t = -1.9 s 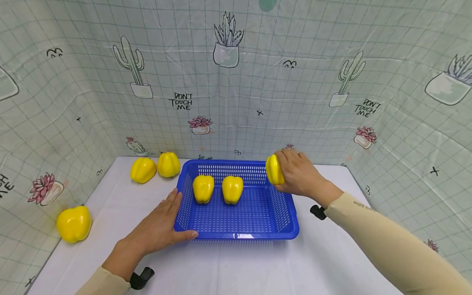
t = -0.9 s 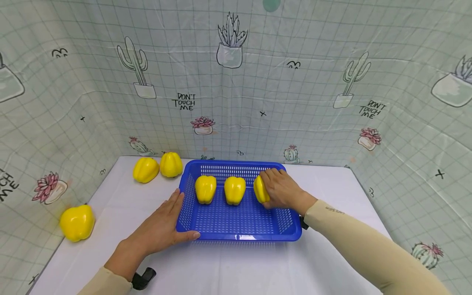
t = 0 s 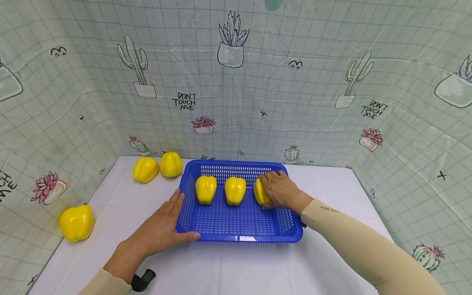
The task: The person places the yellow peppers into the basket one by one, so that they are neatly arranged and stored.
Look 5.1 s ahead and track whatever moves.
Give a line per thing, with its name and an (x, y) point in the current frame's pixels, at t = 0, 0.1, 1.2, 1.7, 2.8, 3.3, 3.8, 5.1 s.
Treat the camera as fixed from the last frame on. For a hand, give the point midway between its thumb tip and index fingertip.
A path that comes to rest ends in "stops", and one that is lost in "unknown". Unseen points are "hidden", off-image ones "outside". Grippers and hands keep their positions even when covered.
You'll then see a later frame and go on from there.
right hand: (263, 192) (263, 192) (266, 183) (282, 191) (283, 215) (284, 215) unknown

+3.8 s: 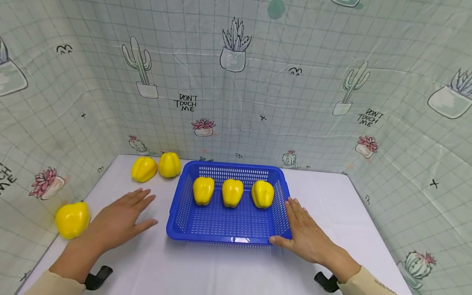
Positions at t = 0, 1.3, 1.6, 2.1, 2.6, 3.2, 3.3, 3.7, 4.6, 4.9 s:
yellow bell pepper: (73, 220) (75, 219) (74, 219) (80, 213) (91, 204) (131, 184) (141, 182) (177, 189) (199, 213) (200, 215)
left hand: (159, 208) (82, 220) (82, 218) (89, 202) (98, 198) (138, 184) (146, 182) (182, 187) (207, 210) (209, 213)

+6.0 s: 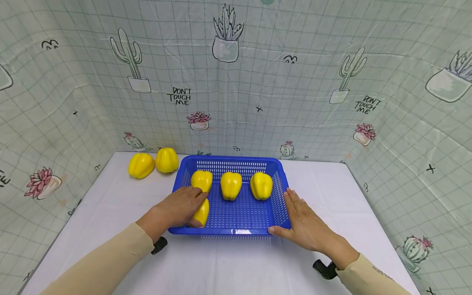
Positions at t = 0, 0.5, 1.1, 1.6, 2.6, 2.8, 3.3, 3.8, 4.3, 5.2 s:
yellow bell pepper: (142, 166) (142, 166) (142, 166) (145, 164) (144, 175) (145, 183) (146, 187) (146, 187) (144, 182) (151, 165)
left hand: (208, 208) (209, 195) (155, 156) (151, 157) (153, 173) (154, 179) (152, 186) (151, 189) (149, 184) (156, 164)

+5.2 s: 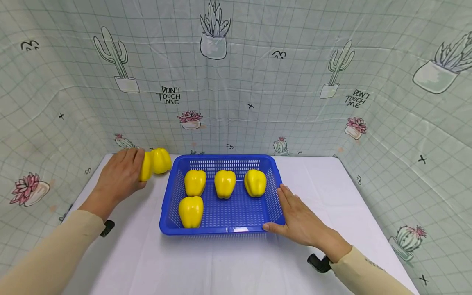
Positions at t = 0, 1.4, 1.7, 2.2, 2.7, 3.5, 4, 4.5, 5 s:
yellow bell pepper: (141, 166) (214, 190) (221, 200) (223, 210) (223, 211) stops
left hand: (147, 165) (220, 190) (227, 199) (231, 207) (231, 208) (233, 206) (233, 206) (225, 198) (181, 171)

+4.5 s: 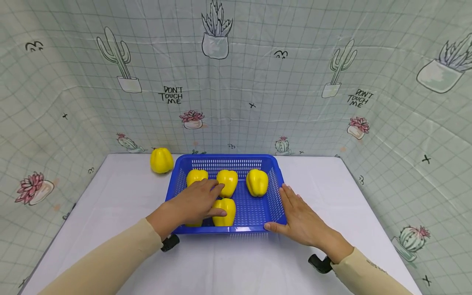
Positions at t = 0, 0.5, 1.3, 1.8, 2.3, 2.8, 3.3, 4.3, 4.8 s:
yellow bell pepper: (162, 161) (162, 161) (164, 161) (166, 163) (163, 165) (159, 166) (155, 167) (153, 184) (153, 187)
left hand: (227, 198) (183, 170) (170, 159) (172, 160) (165, 164) (160, 163) (156, 163) (155, 185) (157, 187)

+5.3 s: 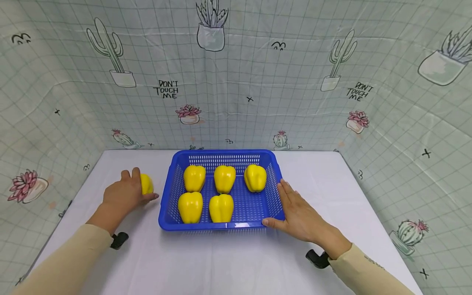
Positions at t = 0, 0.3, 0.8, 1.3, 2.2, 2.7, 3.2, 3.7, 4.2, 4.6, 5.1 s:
yellow bell pepper: (144, 186) (144, 187) (145, 187) (144, 183) (162, 162) (192, 164) (240, 187) (251, 199) (256, 202) (259, 204) (261, 205)
left hand: (150, 186) (148, 188) (148, 189) (147, 183) (165, 162) (197, 164) (245, 187) (255, 196) (261, 202) (264, 201) (267, 201)

